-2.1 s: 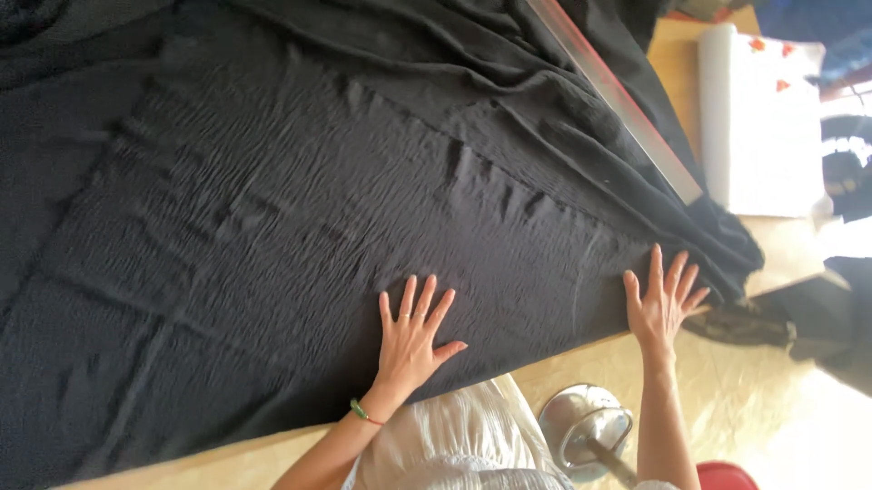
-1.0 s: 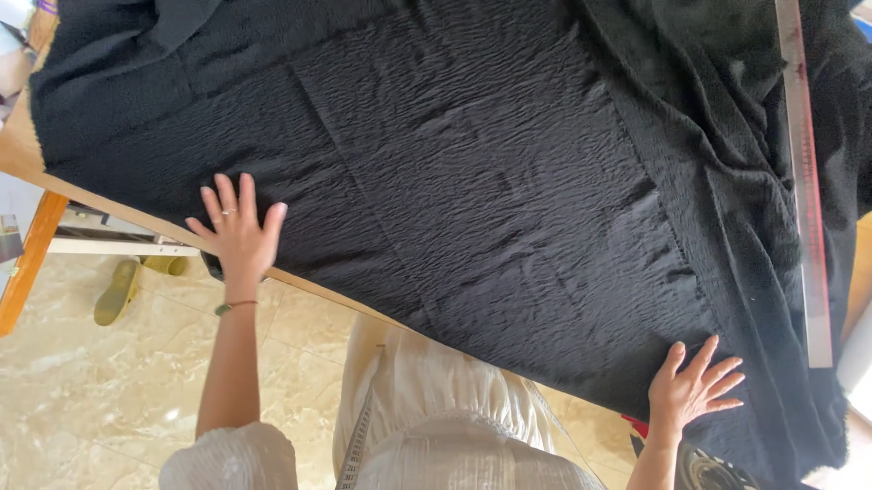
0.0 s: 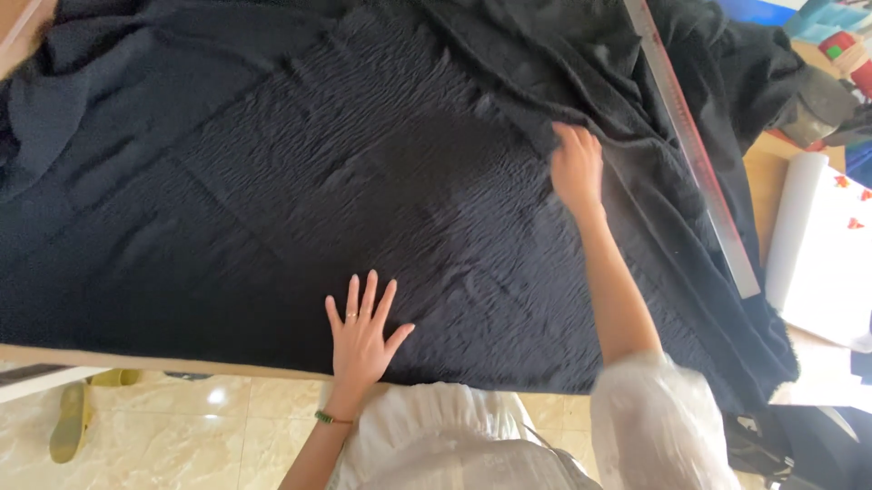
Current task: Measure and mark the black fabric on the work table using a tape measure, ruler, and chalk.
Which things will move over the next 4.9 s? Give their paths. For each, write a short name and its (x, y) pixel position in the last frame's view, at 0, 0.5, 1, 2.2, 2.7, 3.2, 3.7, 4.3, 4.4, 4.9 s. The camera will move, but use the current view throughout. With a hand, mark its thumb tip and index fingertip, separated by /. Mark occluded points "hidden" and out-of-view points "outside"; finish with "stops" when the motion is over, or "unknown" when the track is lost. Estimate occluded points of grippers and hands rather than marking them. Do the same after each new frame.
black crinkled fabric: (368, 184) (361, 188) (390, 186) (360, 181) stops
long clear ruler with red markings: (688, 139) (688, 139) (688, 139) (698, 137) (488, 134) (516, 162) (516, 162) (516, 162) (516, 162) (509, 156)
left hand: (413, 326)/(394, 282) (408, 329)/(388, 282) (411, 326)/(397, 283) (477, 347)/(473, 306) (478, 350)/(479, 309) (481, 355)/(484, 312) (493, 363)/(501, 320) stops
right hand: (559, 148)/(555, 123) (536, 57)/(518, 28) (589, 297)/(615, 278) (721, 241)/(749, 230) (573, 260)/(591, 241) (559, 276)/(568, 258) (546, 310)/(554, 291) (548, 312)/(553, 296) (549, 312)/(554, 295) (583, 268)/(593, 262)

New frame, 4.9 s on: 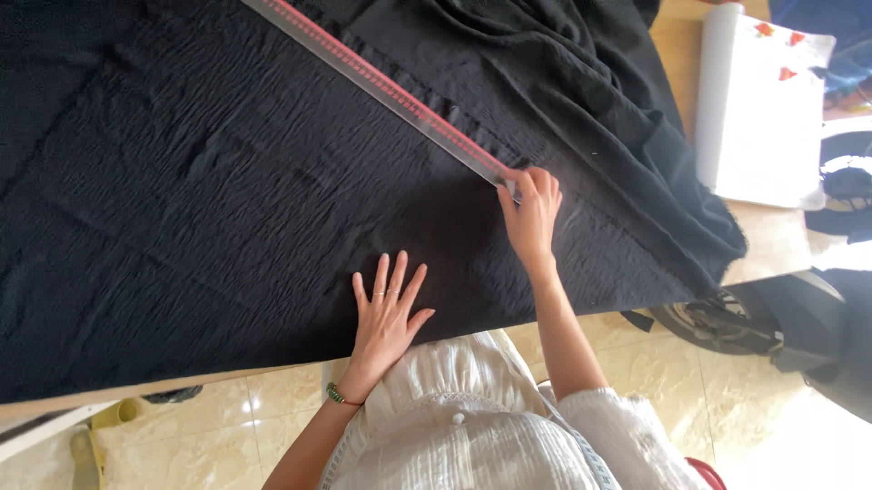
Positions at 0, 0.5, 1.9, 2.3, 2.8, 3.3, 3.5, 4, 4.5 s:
black crinkled fabric: (286, 163) (286, 163) (286, 163) (286, 163) (286, 163) (333, 156) (332, 154) (324, 163) (321, 191)
long clear ruler with red markings: (375, 84) (368, 85) (600, 60) (665, 62) (728, 23) (723, 116) stops
white square tailor's chalk: hidden hidden hidden hidden hidden hidden (761, 237) (730, 238) (723, 228)
left hand: (433, 310)/(427, 266) (437, 309)/(425, 264) (442, 310)/(430, 264) (441, 317)/(435, 270) (515, 303)/(508, 258) (610, 289)/(613, 241) (637, 254)/(619, 218) (662, 256)/(655, 261) (621, 283)/(636, 264)
right hand: (500, 190)/(507, 180) (488, 184)/(510, 170) (612, 160)/(639, 159) (659, 169)/(682, 175) (696, 124)/(726, 112) (697, 268)/(716, 275) (646, 232)/(662, 228) (707, 248)/(745, 244) (701, 242)/(728, 241)

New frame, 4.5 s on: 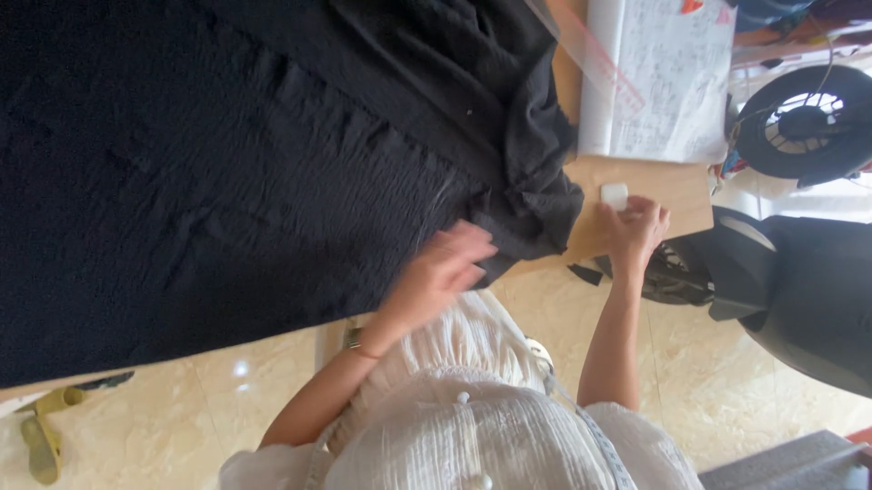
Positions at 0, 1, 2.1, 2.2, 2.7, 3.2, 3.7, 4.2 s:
white square tailor's chalk: (614, 196) (414, 292) (388, 313) (387, 313) (395, 267) (420, 185) (457, 140) (468, 133)
left hand: (482, 270)/(495, 249) (381, 316)/(388, 301) (371, 325)/(385, 306) (368, 325)/(384, 306) (372, 312)/(381, 294) (376, 292)/(379, 275) (389, 274)/(385, 251) (394, 266)/(389, 239)
right hand: (601, 209)/(630, 207) (431, 288)/(435, 285) (393, 302)/(395, 296) (393, 304)/(394, 298) (408, 255)/(404, 241) (432, 174)/(440, 170) (472, 130)/(481, 129) (485, 121)/(492, 121)

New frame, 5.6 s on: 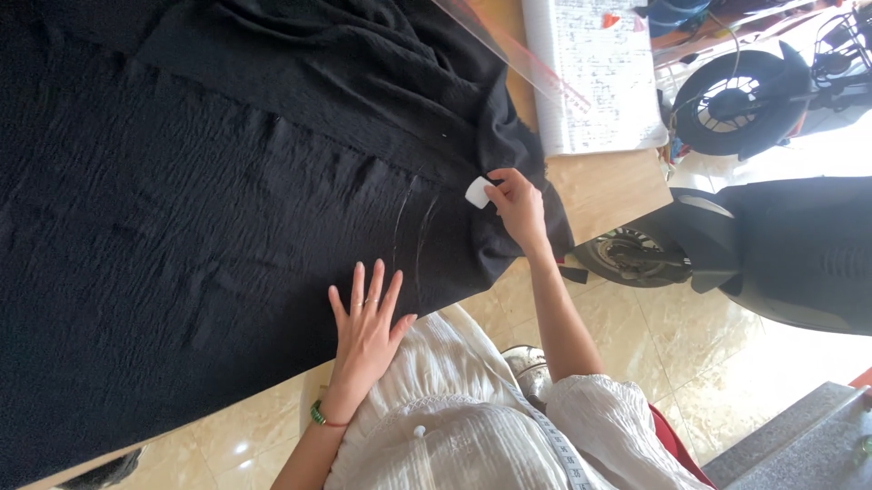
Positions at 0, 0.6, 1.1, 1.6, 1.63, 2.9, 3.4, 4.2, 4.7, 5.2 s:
white tape measure: (559, 446) (559, 446) (559, 446) (597, 401) (599, 401) (540, 339) (472, 305) (489, 289) (395, 254) (387, 265)
left hand: (414, 317)/(403, 273) (458, 351)/(471, 341) unknown
right hand: (489, 188)/(493, 176) (533, 307)/(496, 306) (534, 311)/(491, 299) (533, 303)/(490, 294) (525, 308)/(483, 297) (586, 318)/(572, 330) (540, 331)/(539, 315) (524, 319)/(518, 312) (476, 328)/(471, 318) (409, 329)/(421, 321)

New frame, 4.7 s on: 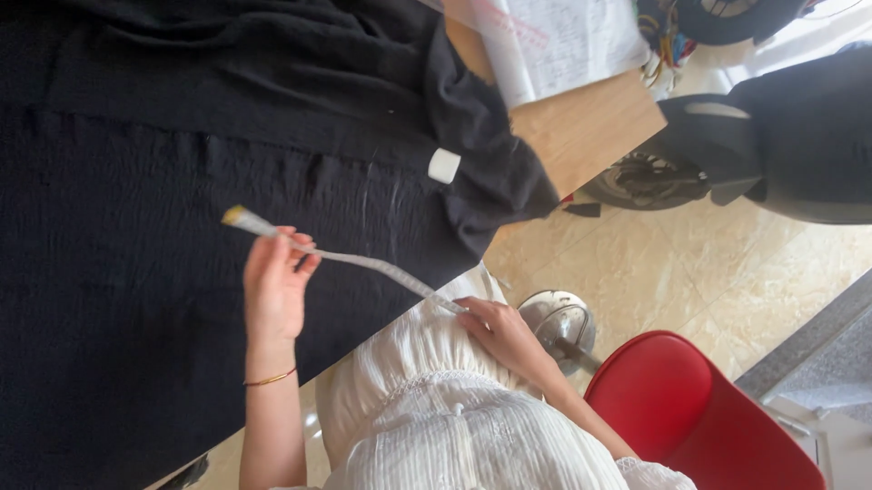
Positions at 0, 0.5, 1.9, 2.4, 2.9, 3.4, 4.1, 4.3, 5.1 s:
black crinkled fabric: (150, 231) (150, 231) (133, 240) (130, 231) (133, 295) stops
white square tailor's chalk: (444, 166) (444, 166) (444, 166) (444, 166) (444, 166) (444, 166) (407, 231) (399, 282) (395, 296)
white tape measure: (361, 261) (356, 270) (371, 257) (374, 238) (370, 290) (261, 408) (286, 374) (289, 373) (292, 369)
left hand: (283, 237)/(291, 230) (326, 228)/(319, 237) (334, 182)/(317, 140) (339, 168)/(314, 121) (388, 309)/(390, 255) (241, 414)/(290, 385) (363, 331)/(371, 312) (371, 325)/(377, 305) (373, 316)/(373, 299)
right hand: (460, 319)/(456, 308) (397, 328)/(408, 318) (460, 233)/(448, 207) (457, 216)/(448, 185) (447, 305)/(429, 277) (430, 270)/(430, 245) (407, 232)/(415, 226) (396, 280)/(398, 271) (392, 293)/(389, 282)

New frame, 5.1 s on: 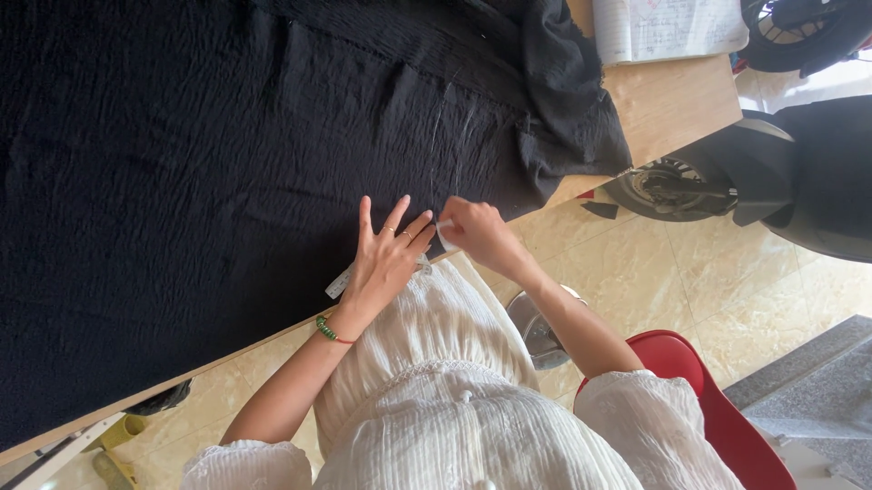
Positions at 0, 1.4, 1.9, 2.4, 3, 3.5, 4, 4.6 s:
white square tailor's chalk: (447, 234) (447, 240) (492, 228) (567, 112) stops
white tape measure: (339, 283) (340, 286) (338, 286) (391, 303) (451, 243) (431, 211) (434, 201) (421, 210)
left hand: (431, 245)/(433, 229) (430, 266)/(439, 250) (430, 269)/(439, 253) (440, 298)/(435, 285) (398, 223)/(399, 224) (399, 150)/(388, 164) (412, 125)/(403, 137) (385, 136)/(371, 133)
right hand: (445, 230)/(443, 219) (449, 245)/(446, 234) (491, 227)/(491, 218) (460, 223)/(450, 200) (496, 292)/(489, 288) (470, 278)/(472, 267) (449, 261)/(448, 260) (471, 264)/(460, 277)

